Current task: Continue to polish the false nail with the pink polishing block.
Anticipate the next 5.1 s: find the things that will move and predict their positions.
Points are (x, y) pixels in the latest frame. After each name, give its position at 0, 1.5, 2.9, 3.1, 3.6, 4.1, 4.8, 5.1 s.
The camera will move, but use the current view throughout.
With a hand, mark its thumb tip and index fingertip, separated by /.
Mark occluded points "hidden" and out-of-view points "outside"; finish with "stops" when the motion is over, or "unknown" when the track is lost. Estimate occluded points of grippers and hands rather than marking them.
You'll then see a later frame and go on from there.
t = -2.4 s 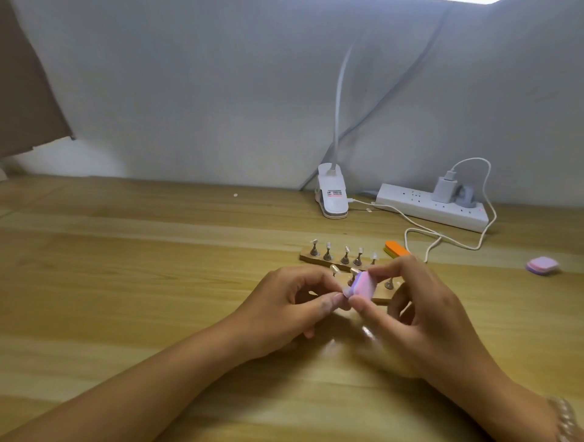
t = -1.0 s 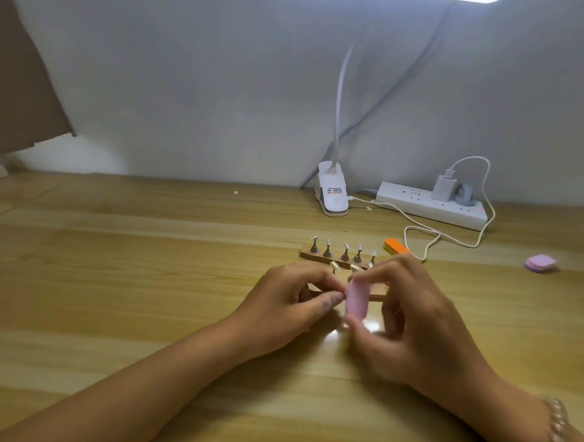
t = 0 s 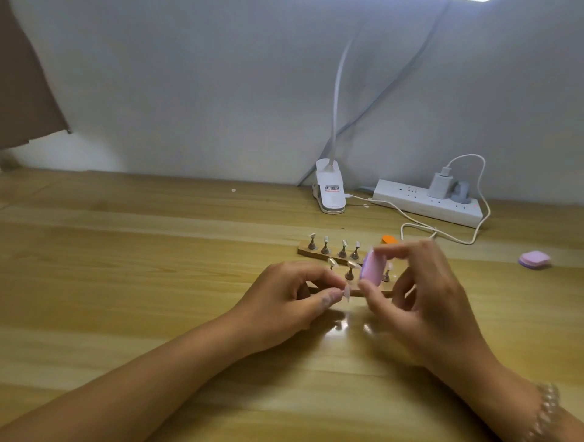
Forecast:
pink polishing block: (372, 268) (344, 294) (344, 292) (340, 299) (353, 283) (360, 280) stops
false nail on metal stand: (347, 292) hidden hidden hidden (341, 281) (342, 281) stops
right hand: (360, 286)/(376, 258) (336, 308)/(348, 280) (334, 306)/(352, 277) (331, 313)/(346, 280) (338, 300)/(364, 272) (338, 300)/(368, 274) (341, 294)/(368, 268) (338, 296)/(371, 273)

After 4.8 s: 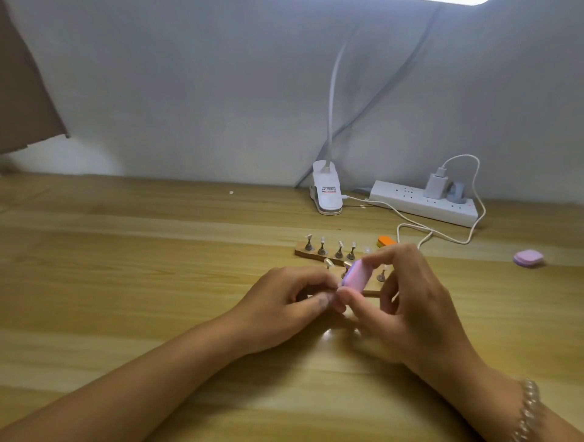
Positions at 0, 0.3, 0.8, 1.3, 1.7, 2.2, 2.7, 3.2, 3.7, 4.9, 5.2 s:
pink polishing block: (357, 276) (357, 278) (357, 279) (355, 280) (332, 303) (371, 265) (377, 259) (383, 254) (345, 302) (355, 283) (344, 300)
false nail on metal stand: (339, 285) (338, 285) (339, 287) (338, 286) (328, 276) (317, 262) (312, 268) (311, 265) stops
false nail on metal stand: (328, 264) (328, 264) (328, 264) (328, 264) (328, 264) (328, 264) (328, 264) (328, 272) (328, 279) (340, 291) (339, 291)
left hand: (331, 295)/(344, 302) (331, 293)/(342, 300) (331, 297)/(339, 298) (332, 300)/(339, 298) (324, 297)/(335, 298) (318, 270)/(323, 271) (329, 276)/(325, 263) (339, 289)/(345, 284) (333, 307)/(346, 304) (339, 300)/(346, 297) (331, 302)/(346, 298)
right hand: (336, 294)/(362, 268) (333, 296)/(365, 273) (341, 294)/(364, 273) (339, 294)/(361, 276) (323, 319)/(337, 289) (363, 279)/(378, 260) (389, 255)/(387, 248) (376, 262)/(387, 244) (330, 316)/(351, 292) (339, 302)/(359, 284) (330, 315)/(353, 290)

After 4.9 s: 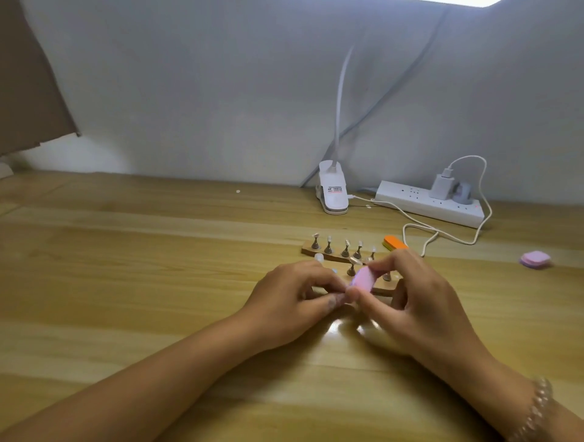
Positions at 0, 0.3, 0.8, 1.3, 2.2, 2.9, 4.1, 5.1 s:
pink polishing block: (362, 281) (351, 298) (359, 281) (360, 281) (348, 298) (354, 287) (364, 277) (349, 294)
left hand: (346, 298)/(353, 295) (338, 300)/(352, 296) (333, 297)/(353, 295) (337, 289)/(351, 298) (339, 290)/(349, 302) (339, 288)/(350, 304) (339, 293)/(352, 294) (340, 299)/(351, 294)
right hand: (346, 299)/(366, 282) (338, 312)/(360, 288) (342, 302)/(361, 276) (341, 303)/(362, 277) (335, 318)/(356, 286) (337, 308)/(363, 280) (348, 294)/(372, 277) (336, 311)/(363, 288)

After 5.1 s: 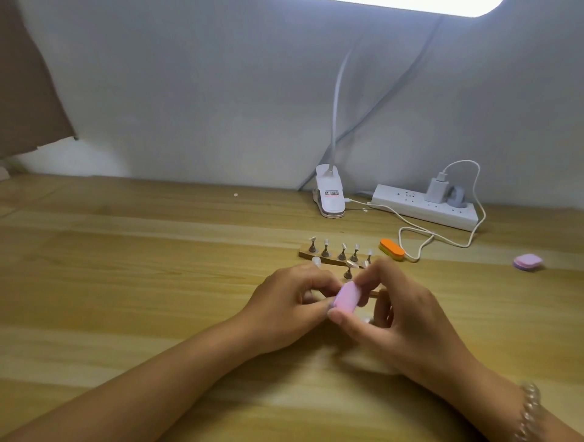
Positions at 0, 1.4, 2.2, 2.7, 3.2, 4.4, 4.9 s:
pink polishing block: (346, 297) (353, 286) (345, 292) (333, 299) (349, 284) (345, 294) (344, 289)
left hand: (336, 302)/(347, 298) (328, 297)/(348, 296) (333, 292)/(345, 297) (329, 284)/(342, 297) (336, 286)/(347, 297) stops
right hand: (333, 315)/(359, 291) (338, 307)/(361, 289) (331, 314)/(357, 291) (329, 325)/(346, 298) (335, 301)/(350, 279) (332, 311)/(349, 285) (333, 309)/(344, 282)

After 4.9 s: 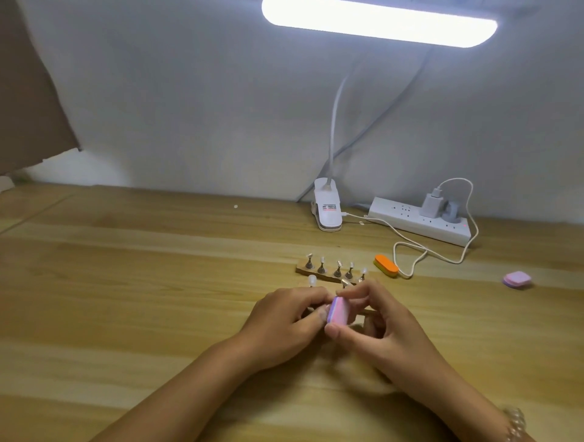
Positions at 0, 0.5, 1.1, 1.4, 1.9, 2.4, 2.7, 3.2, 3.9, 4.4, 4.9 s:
pink polishing block: (338, 311) (337, 316) (339, 312) (339, 311) (338, 314) (338, 316) (339, 311) (336, 311) (350, 299) (352, 296) (341, 305)
right hand: (327, 330)/(338, 303) (322, 335)/(339, 307) (326, 330)/(339, 302) (326, 330)/(340, 300) (324, 334)/(341, 305) (325, 336)/(335, 304) (326, 333)/(338, 302) (324, 334)/(333, 301) (333, 314)/(351, 294) (338, 312)/(349, 286) (327, 319)/(340, 294)

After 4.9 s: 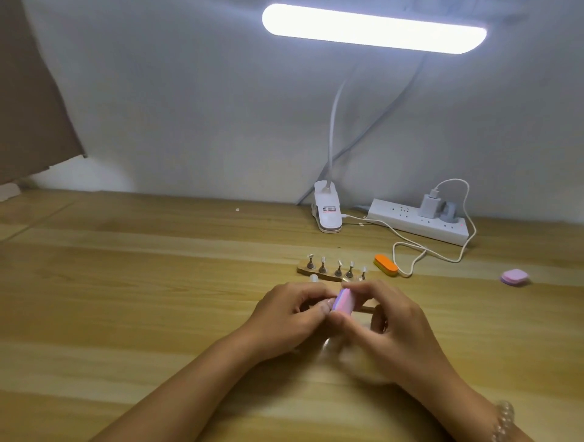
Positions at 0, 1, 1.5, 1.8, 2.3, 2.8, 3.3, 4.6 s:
left hand: (330, 301)/(344, 306) (330, 305)/(346, 302) (339, 314)/(348, 310) (337, 317)/(346, 311) (334, 309)/(349, 305) (328, 306)/(348, 302) (329, 302)/(341, 311) (335, 307)/(352, 308)
right hand: (328, 316)/(341, 292) (323, 320)/(338, 301) (328, 320)/(338, 301) (325, 321)/(339, 302) (324, 323)/(335, 305) (327, 320)/(335, 295) (329, 326)/(341, 297) (327, 324)/(341, 300)

